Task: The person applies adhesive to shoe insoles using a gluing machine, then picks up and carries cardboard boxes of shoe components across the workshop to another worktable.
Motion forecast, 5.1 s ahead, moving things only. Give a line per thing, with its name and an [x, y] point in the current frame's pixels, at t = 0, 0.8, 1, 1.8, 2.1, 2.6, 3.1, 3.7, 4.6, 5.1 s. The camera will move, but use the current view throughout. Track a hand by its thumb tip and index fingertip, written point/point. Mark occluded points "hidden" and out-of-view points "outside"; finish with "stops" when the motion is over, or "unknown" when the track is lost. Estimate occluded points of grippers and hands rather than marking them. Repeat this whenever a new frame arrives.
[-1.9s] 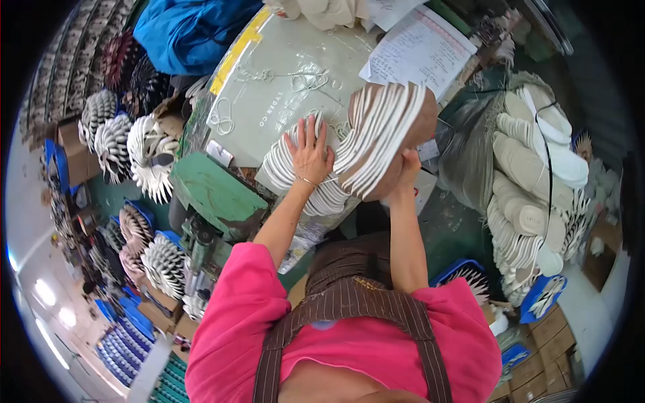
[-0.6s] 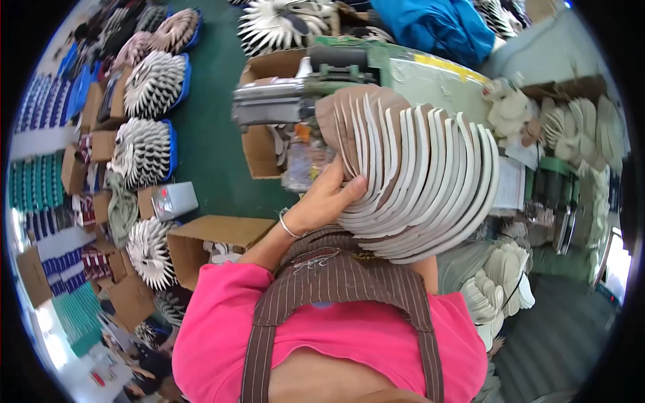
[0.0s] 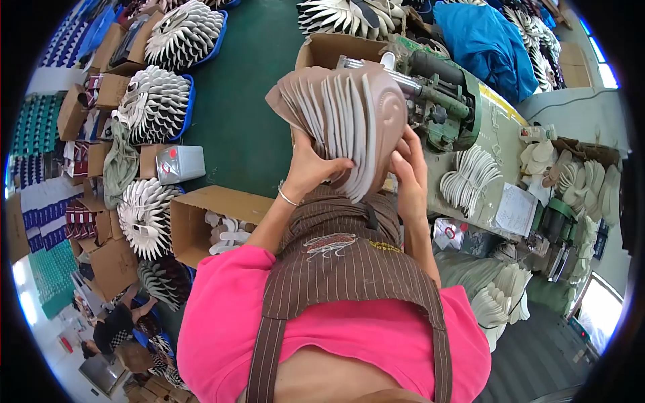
stack of brown and white insoles: [341, 126] [340, 112] [343, 109] [264, 115] [279, 118] [304, 107] [319, 105] [277, 109] [307, 105] [308, 116]
left hand: [353, 166]/[306, 106] [346, 156]/[283, 106] [336, 150]/[287, 101] [228, 121]/[251, 108] [244, 121]/[269, 113] [311, 129]/[271, 89] [323, 136]/[275, 95] [274, 120]/[255, 96] [327, 141]/[279, 93] [300, 121]/[278, 102]
right hand: [393, 156]/[398, 122] [356, 135]/[371, 120] [367, 125]/[379, 111] [380, 117]/[385, 109] [374, 111]/[374, 111] [330, 111]/[335, 107] [339, 122]/[360, 104] [373, 125]/[388, 112] [313, 132]/[340, 116] [354, 125]/[376, 111]

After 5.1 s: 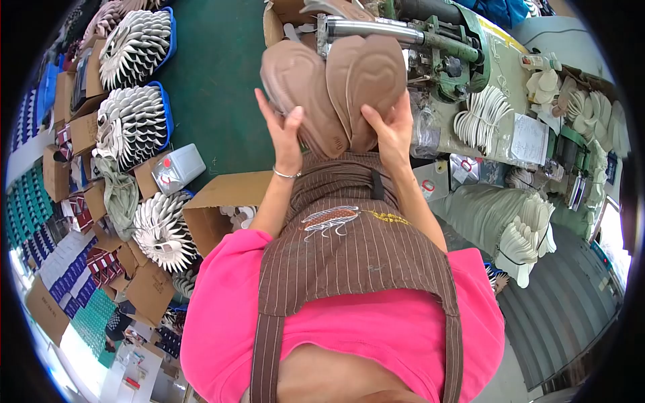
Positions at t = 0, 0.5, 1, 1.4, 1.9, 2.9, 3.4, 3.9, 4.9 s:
stack of brown and white insoles: [304, 98] [279, 112] [302, 93] [305, 95] [311, 96] [282, 114] [288, 119] [322, 97] [302, 109]
left hand: [298, 109]/[262, 90] [242, 115]/[265, 94] [301, 108]/[257, 86] [322, 115]/[293, 85] [315, 118]/[308, 94] [248, 122]/[283, 88] [276, 122]/[287, 107] [311, 107]/[310, 95] [301, 112]/[304, 99]
right hand: [366, 102]/[386, 78] [365, 96]/[365, 91] [311, 120]/[335, 87] [328, 120]/[342, 89] [344, 106]/[351, 81] [380, 107]/[388, 94] [368, 84]/[373, 91] [359, 121]/[376, 87] [341, 106]/[342, 107]

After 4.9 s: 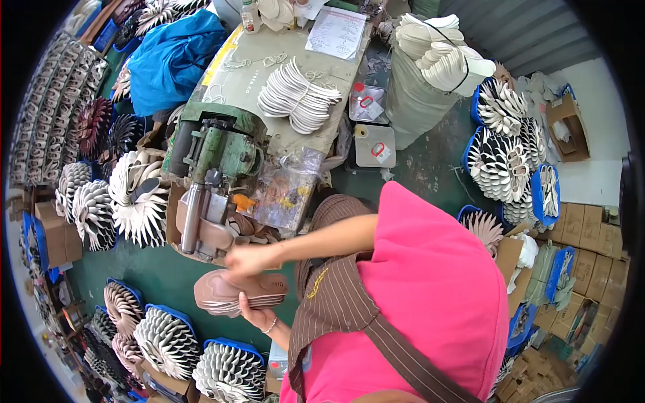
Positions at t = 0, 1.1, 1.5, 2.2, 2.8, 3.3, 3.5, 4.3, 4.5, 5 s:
stack of brown and white insoles: [239, 291] [232, 303] [223, 299] [224, 307] [225, 300] [222, 306] [227, 302] [221, 292] [226, 286] [231, 287]
left hand: [238, 297]/[235, 284] [235, 310]/[229, 294] [239, 297]/[235, 291] [228, 308]/[227, 292] [236, 295]/[230, 290] [222, 306]/[222, 290] [223, 309]/[225, 288] [223, 294]/[224, 280] [226, 289]/[224, 276] [224, 295]/[230, 273]
right hand: [232, 281]/[238, 272] [221, 251]/[217, 246] [209, 264]/[214, 266] [248, 246]/[243, 241] [219, 264]/[223, 265] [243, 255]/[227, 240] [230, 237]/[221, 229] [244, 230]/[240, 225] [223, 252]/[223, 247] [229, 265]/[232, 262]

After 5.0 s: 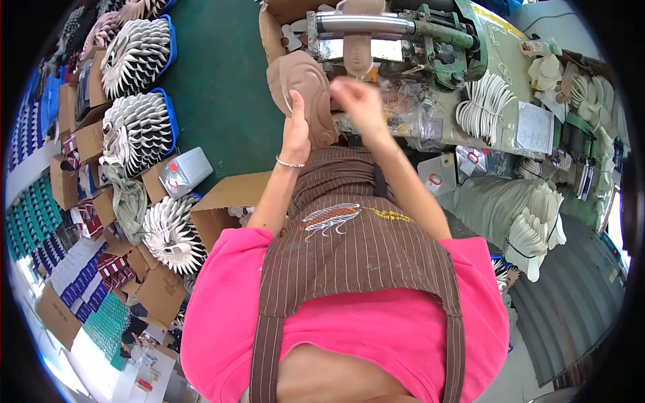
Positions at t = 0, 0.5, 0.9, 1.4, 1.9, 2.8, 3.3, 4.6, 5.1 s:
stack of brown and white insoles: [302, 96] [305, 96] [348, 88] hidden hidden hidden hidden hidden hidden
stack of brown and white insoles: [489, 108] [489, 108] [489, 108] [489, 108] [489, 108] [494, 101] [547, 116] [321, 80] [332, 78]
left hand: [291, 91]/[315, 88] [296, 88]/[316, 83] [347, 116]/[349, 124] [373, 120]/[373, 121] [486, 126]/[493, 108] [476, 120]/[478, 109] [510, 113]/[502, 91] [343, 126]/[321, 103] [307, 108]/[303, 79]
right hand: [336, 86]/[334, 87] [335, 88]/[330, 90] [353, 90]/[353, 97] [424, 121]/[425, 119] [483, 104]/[513, 107] [485, 95]/[513, 99] [563, 127]/[554, 110] [358, 131]/[376, 101] [364, 117]/[370, 87]

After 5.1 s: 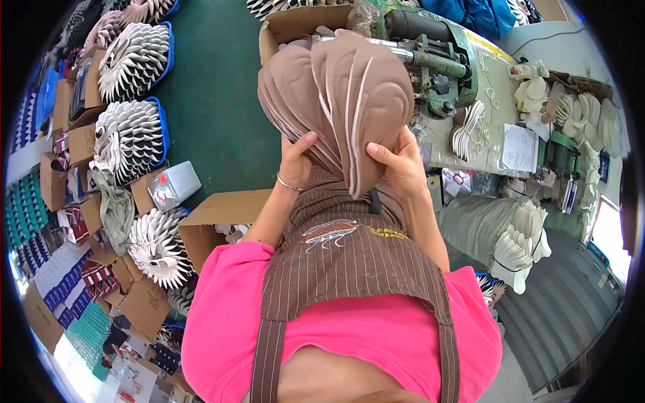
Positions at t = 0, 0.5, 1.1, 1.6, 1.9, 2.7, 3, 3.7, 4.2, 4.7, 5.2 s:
stack of brown and white insoles: [338, 106] [256, 112] [285, 117] [303, 119] [308, 109] [286, 122] [295, 125] [308, 112] [290, 124] [309, 124] [306, 126]
left hand: [314, 133]/[308, 104] [242, 134]/[263, 103] [272, 141]/[295, 108] [296, 150]/[304, 119] [323, 144]/[316, 116] [284, 134]/[293, 113] [287, 134]/[299, 118] [331, 136]/[322, 116] [288, 125]/[308, 112] [319, 132]/[319, 115] [320, 134]/[313, 114]
right hand: [368, 145]/[373, 117] [369, 112]/[370, 102] [378, 125]/[389, 108] [367, 96]/[360, 96] [334, 130]/[339, 111] [372, 113]/[384, 99] [369, 116]/[378, 101] [336, 124]/[338, 107] [370, 107]/[370, 100] [347, 110]/[341, 114] [366, 102]/[368, 97]

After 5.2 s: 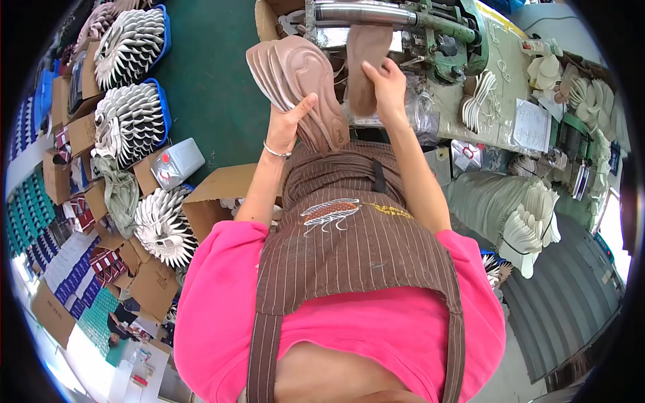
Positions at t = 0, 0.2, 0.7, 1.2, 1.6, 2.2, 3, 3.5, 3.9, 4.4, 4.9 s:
stack of brown and white insoles: [300, 91] [296, 88] [281, 80] [284, 82] [285, 93] [299, 85] [309, 82] hidden hidden hidden hidden
small tied bundle of insoles: [477, 101] [477, 101] [477, 101] [477, 101] [477, 101] [477, 101] [477, 101] [477, 101] [485, 93] [516, 110] [512, 111]
left hand: [314, 97]/[306, 78] [316, 93]/[303, 71] [314, 85]/[304, 77] [312, 87]/[310, 80] [299, 84]/[307, 83] [312, 85]/[313, 80] [306, 81]/[317, 76] [307, 82]/[300, 76] [390, 106]/[380, 97] [521, 110]/[513, 100] [513, 92]/[518, 82]
right hand: [365, 64]/[367, 59] [341, 88]/[343, 88] [337, 95]/[344, 89] [353, 83]/[352, 87] [373, 87]/[376, 85] [342, 65]/[337, 75] [347, 62]/[345, 63] [416, 95]/[418, 92] [471, 98]/[490, 101] [524, 148]/[526, 146] [506, 188]/[516, 190]

